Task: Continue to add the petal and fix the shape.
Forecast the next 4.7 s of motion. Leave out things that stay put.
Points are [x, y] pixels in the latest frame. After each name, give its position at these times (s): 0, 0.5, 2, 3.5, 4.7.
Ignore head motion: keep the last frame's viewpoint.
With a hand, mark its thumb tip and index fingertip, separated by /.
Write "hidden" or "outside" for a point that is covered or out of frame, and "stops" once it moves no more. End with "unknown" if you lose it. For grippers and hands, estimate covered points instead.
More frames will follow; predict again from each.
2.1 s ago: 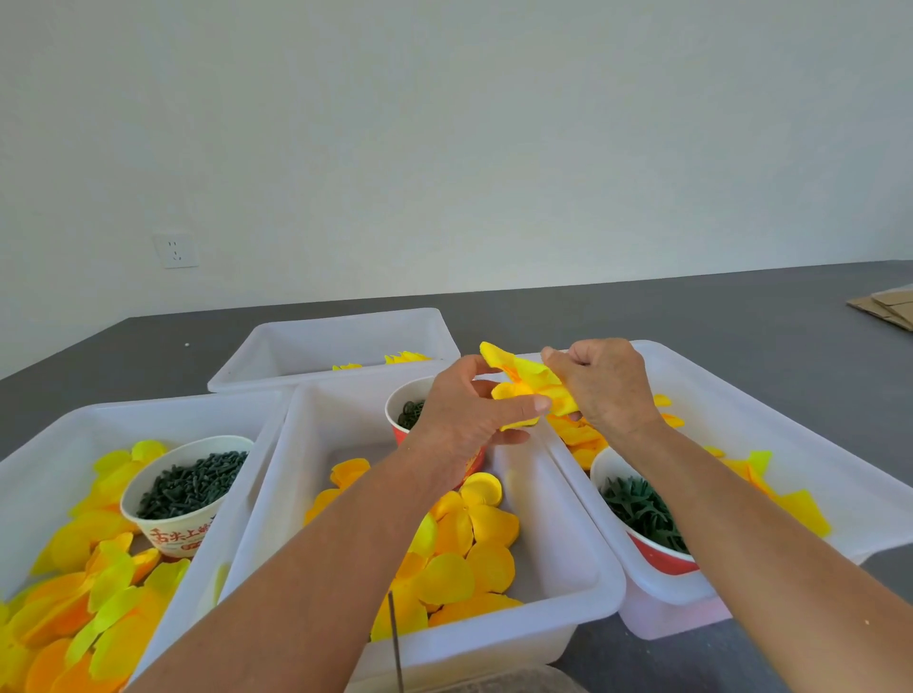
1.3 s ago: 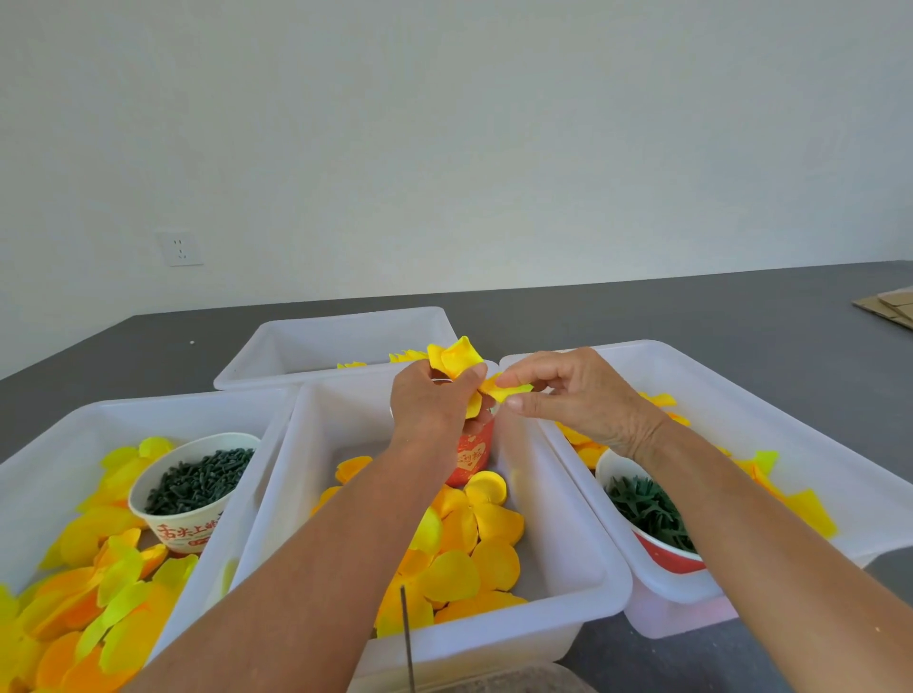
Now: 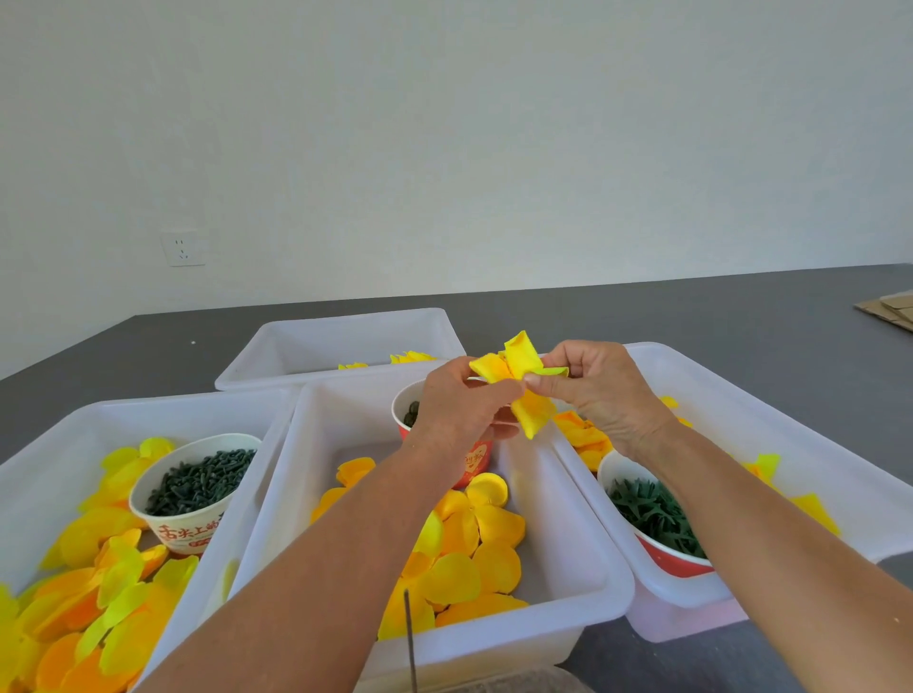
yellow pointed petal stack: [519, 376] [517, 385] [497, 386] [516, 394] [513, 381]
left hand: [523, 388]/[514, 375] [521, 400]/[514, 387] [497, 391]/[493, 379] [521, 408]/[529, 386] [501, 394]/[498, 380]
right hand: [520, 379]/[531, 375] [524, 358]/[563, 382] [561, 354]/[565, 358] [495, 389]/[511, 382] [557, 348]/[563, 355]

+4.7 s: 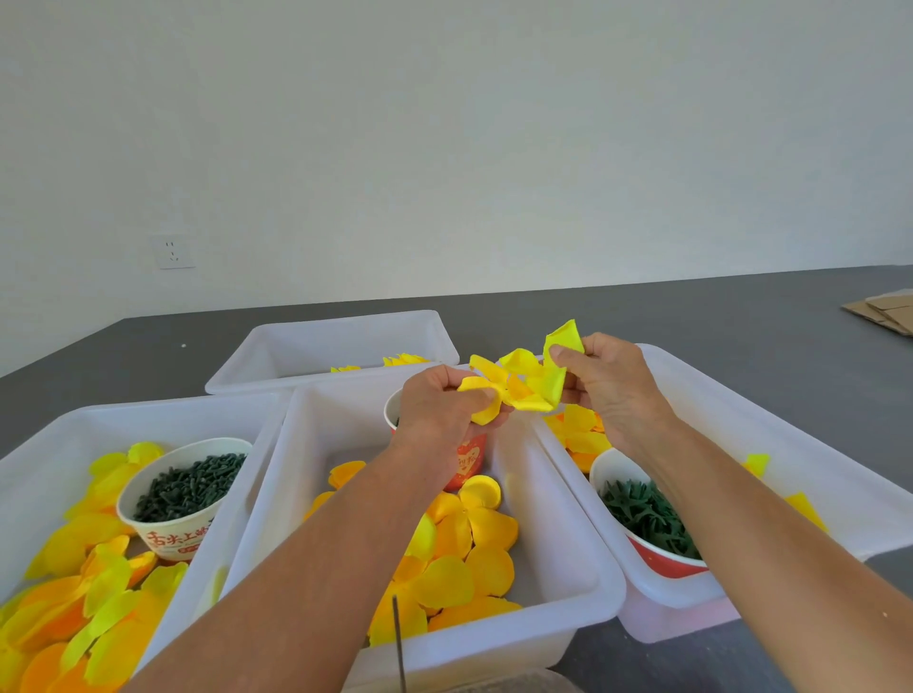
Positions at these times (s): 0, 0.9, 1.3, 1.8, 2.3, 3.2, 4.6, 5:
yellow pointed petal stack: [505, 383] [496, 385] [493, 383] [496, 382] [515, 374] [572, 351] [486, 392] [480, 384]
yellow pointed petal layer: [549, 367] [581, 379] [579, 408] [579, 432] [579, 432] [579, 432] hidden hidden
left hand: [494, 396]/[490, 383] [479, 377]/[479, 374] [477, 374]/[475, 372] [477, 372]/[477, 372] [493, 378]/[493, 374] [495, 381]/[498, 381] [481, 393]/[485, 388] [474, 383]/[482, 376]
right hand: [549, 350]/[554, 357] [571, 372]/[597, 382] [574, 389]/[571, 389] [566, 389]/[587, 368] [533, 374]/[535, 376] [586, 361]/[592, 364] [508, 403]/[497, 390] [513, 379]/[516, 389]

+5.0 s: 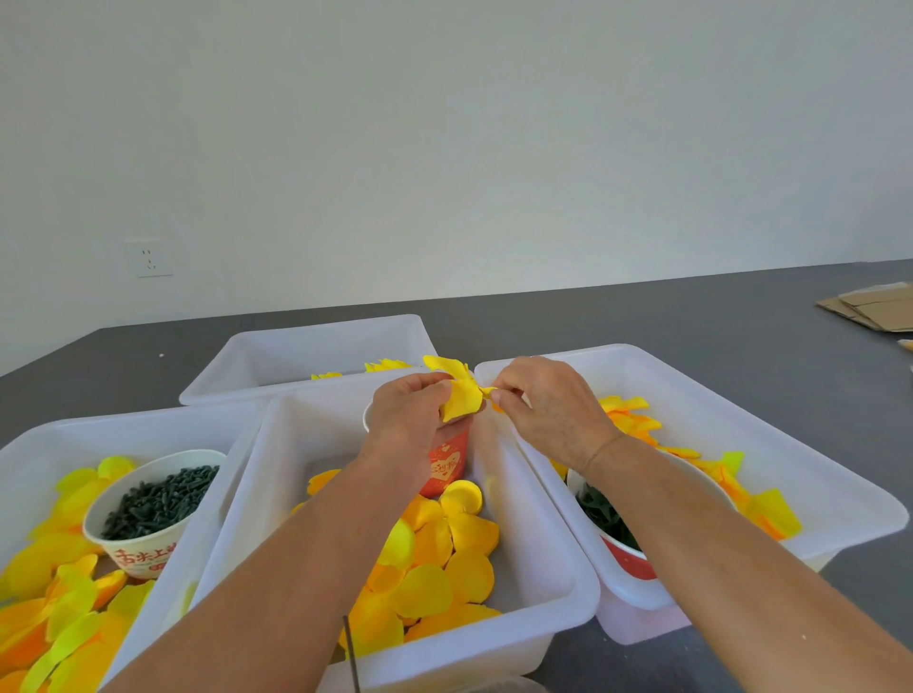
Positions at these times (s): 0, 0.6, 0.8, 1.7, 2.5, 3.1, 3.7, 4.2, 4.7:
yellow pointed petal stack: [458, 389] [465, 387] [461, 386] [474, 374] [497, 368] [480, 367] [476, 372] [478, 366] [490, 365]
left hand: [451, 388]/[459, 381] [454, 383]/[461, 377] [444, 374]/[453, 373] [468, 375]/[473, 374] [489, 377]/[493, 388] [466, 380]/[479, 377] [466, 383]/[473, 389] [456, 379]/[462, 372] [464, 383]/[464, 385]
right hand: [491, 383]/[494, 393] [480, 398]/[503, 404] [486, 400]/[486, 409] [490, 389]/[478, 393] [492, 367]/[502, 375] [497, 363]/[521, 384] [491, 373]/[489, 380] [518, 367]/[545, 367] [501, 370]/[509, 351]

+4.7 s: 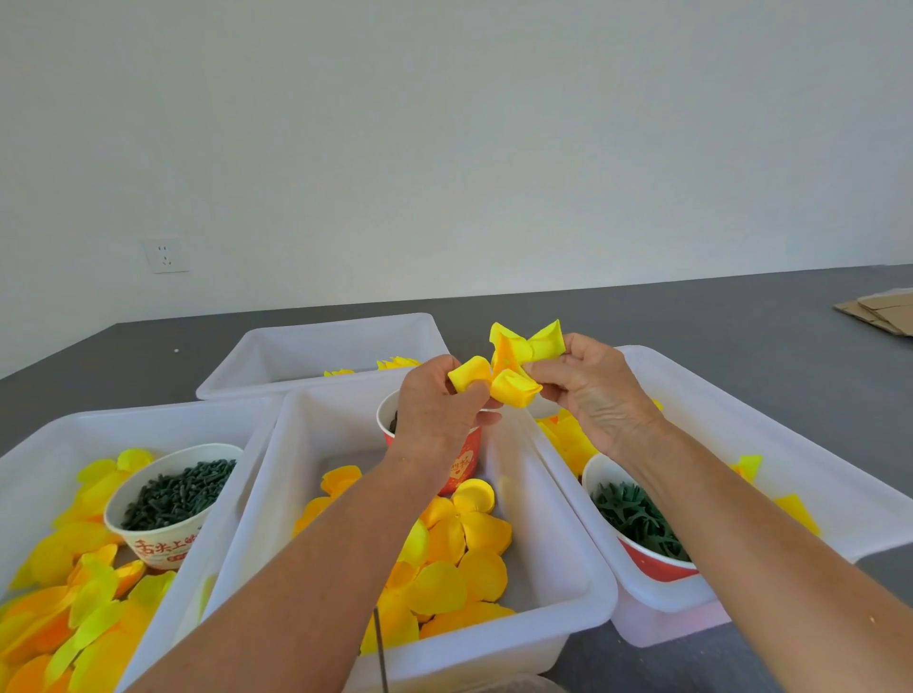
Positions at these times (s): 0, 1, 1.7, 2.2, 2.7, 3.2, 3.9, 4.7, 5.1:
yellow pointed petal stack: [505, 364] [476, 378] [479, 379] [479, 377] [480, 376] [479, 377] [507, 384] [590, 416] [614, 416]
yellow pointed petal layer: [534, 346] [576, 382] [539, 393] [554, 392] [542, 415] [546, 379] [562, 431] hidden hidden
left hand: [479, 382]/[479, 384] [464, 374]/[461, 378] [471, 379]/[470, 372] [472, 381]/[471, 372] [472, 380]/[468, 370] [472, 379]/[467, 368] [495, 386]/[496, 382] [462, 382]/[470, 389] [412, 331]/[423, 343]
right hand: [516, 369]/[524, 351] [558, 350]/[576, 371] [517, 364]/[561, 414] [583, 400]/[566, 390] [552, 443]/[534, 392] [585, 376]/[564, 377] [515, 388]/[527, 391] [625, 402]/[628, 401] [488, 379]/[491, 394]

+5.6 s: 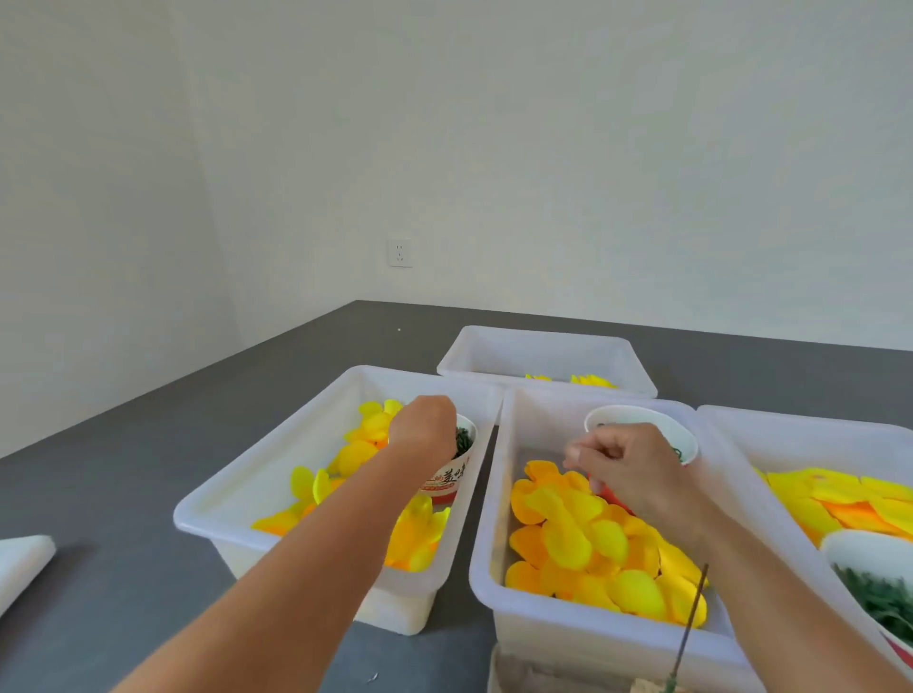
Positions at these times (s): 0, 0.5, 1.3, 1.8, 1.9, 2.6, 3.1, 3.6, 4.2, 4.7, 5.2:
small green plastic connector: hidden hidden [513, 400] [631, 460] [656, 464] [736, 556] [723, 571] [715, 573] [685, 639] [682, 671] [680, 683]
left hand: [437, 436]/[441, 431] [446, 438]/[433, 432] [513, 406]/[511, 388] [628, 465]/[651, 441] [646, 475]/[653, 439] [729, 604]/[741, 626] [726, 600]/[755, 643] [726, 602]/[763, 647] [691, 641]/[702, 657] [679, 645]/[698, 679] [713, 652]/[708, 677]
right hand: [571, 454]/[569, 466] [580, 466]/[575, 480] [584, 413]/[581, 405] [641, 477]/[620, 466] [668, 474]/[641, 460] [778, 582]/[735, 527] [761, 608]/[706, 535] [724, 577]/[703, 560] [671, 618]/[691, 559] [654, 676]/[674, 655] [657, 683]/[666, 632]

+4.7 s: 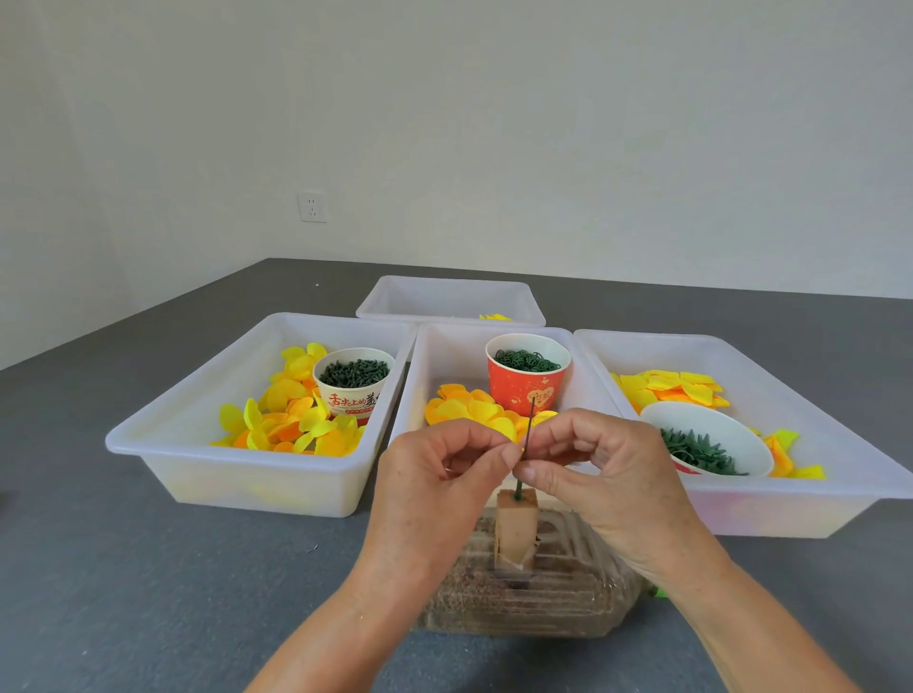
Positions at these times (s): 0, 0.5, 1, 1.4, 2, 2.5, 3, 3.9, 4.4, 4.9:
yellow rounded four-lobed petal: hidden hidden [305, 411] [305, 411] [343, 358] [369, 321] [506, 278] [539, 257] [539, 255] [596, 253]
left hand: [521, 449]/[527, 460] [542, 451]/[536, 462] [532, 465]/[534, 464] [419, 380]/[411, 396] [323, 407]/[307, 423] [364, 328]/[375, 323] [474, 327]/[490, 330] [466, 292]/[481, 291] [482, 319]/[480, 296] [505, 330]/[508, 305]
right hand: [507, 474]/[517, 454] [508, 476]/[514, 444] [505, 486]/[512, 456] [515, 497]/[512, 459] [525, 491]/[511, 469] [560, 450]/[534, 426] [496, 326]/[485, 323] [543, 328]/[525, 313] [574, 325]/[565, 276] [567, 320]/[547, 294]

